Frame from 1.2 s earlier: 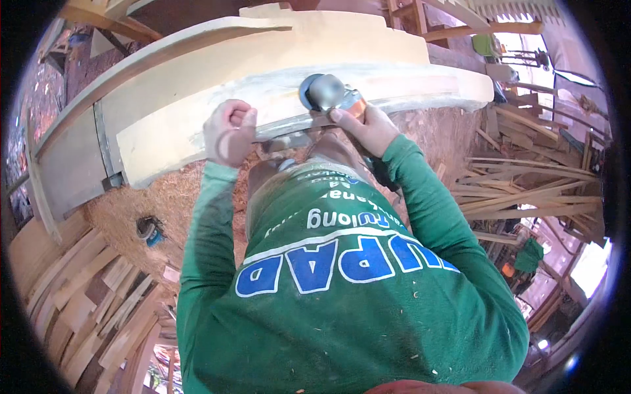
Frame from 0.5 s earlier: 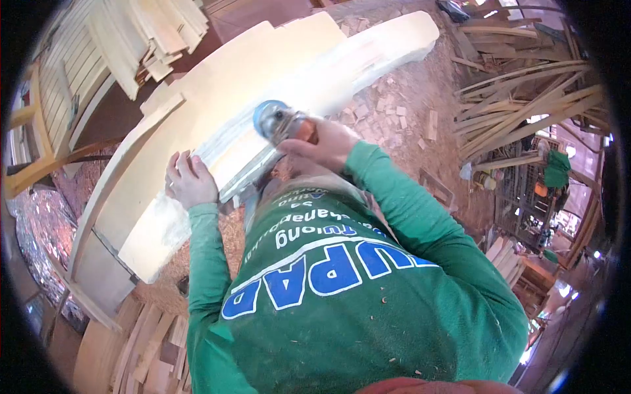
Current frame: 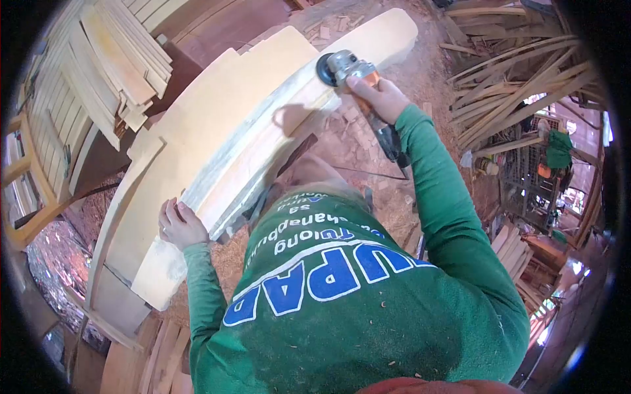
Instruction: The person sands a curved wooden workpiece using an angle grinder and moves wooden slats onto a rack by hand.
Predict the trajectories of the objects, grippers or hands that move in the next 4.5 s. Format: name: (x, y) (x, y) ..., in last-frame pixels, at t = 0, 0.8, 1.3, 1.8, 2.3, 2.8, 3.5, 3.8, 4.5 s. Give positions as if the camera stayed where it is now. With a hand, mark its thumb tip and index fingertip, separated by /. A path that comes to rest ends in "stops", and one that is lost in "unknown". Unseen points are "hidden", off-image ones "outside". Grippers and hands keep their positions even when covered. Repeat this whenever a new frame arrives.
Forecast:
orange and silver angle grinder: (363, 85) (266, 180) (203, 252) (220, 240) (309, 156) (371, 93) (289, 154) (227, 221) (200, 258)
left hand: (181, 206)/(173, 201) (215, 238)/(202, 226) (172, 285)/(157, 278) (183, 260)/(168, 250) (184, 216)/(167, 206) (184, 215)/(169, 206) (214, 234)/(199, 221) (178, 269)/(162, 263) (178, 275)/(168, 269)
right hand: (348, 84)/(352, 95) (253, 198)/(269, 186) (198, 271)/(217, 252) (212, 261)/(225, 239) (295, 159)/(309, 164) (362, 86)/(363, 99) (276, 162)/(290, 161) (217, 239)/(233, 224) (194, 279)/(208, 253)

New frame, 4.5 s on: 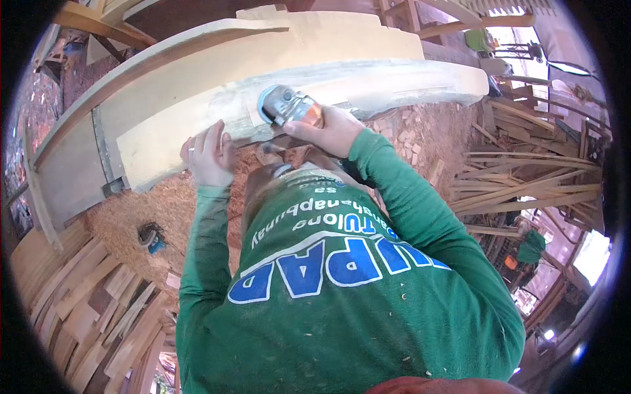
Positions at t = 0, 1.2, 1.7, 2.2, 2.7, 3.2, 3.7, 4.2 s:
orange and silver angle grinder: (308, 116) (447, 90) (469, 91) (475, 98) (465, 98) (414, 107) (340, 118) (291, 126)
left hand: (227, 135)/(220, 122) (337, 77)/(318, 56) (331, 69)/(314, 54) (327, 70)/(311, 56) (331, 71)/(319, 55) (292, 125)/(293, 107) (216, 159)/(209, 145) (220, 167)/(215, 151)
right hand: (288, 130)/(303, 125) (444, 83)/(435, 93) (469, 83)/(458, 88) (474, 93)/(464, 100) (464, 92)/(454, 100) (407, 105)/(402, 115) (323, 125)/(329, 127) (271, 142)/(284, 135)

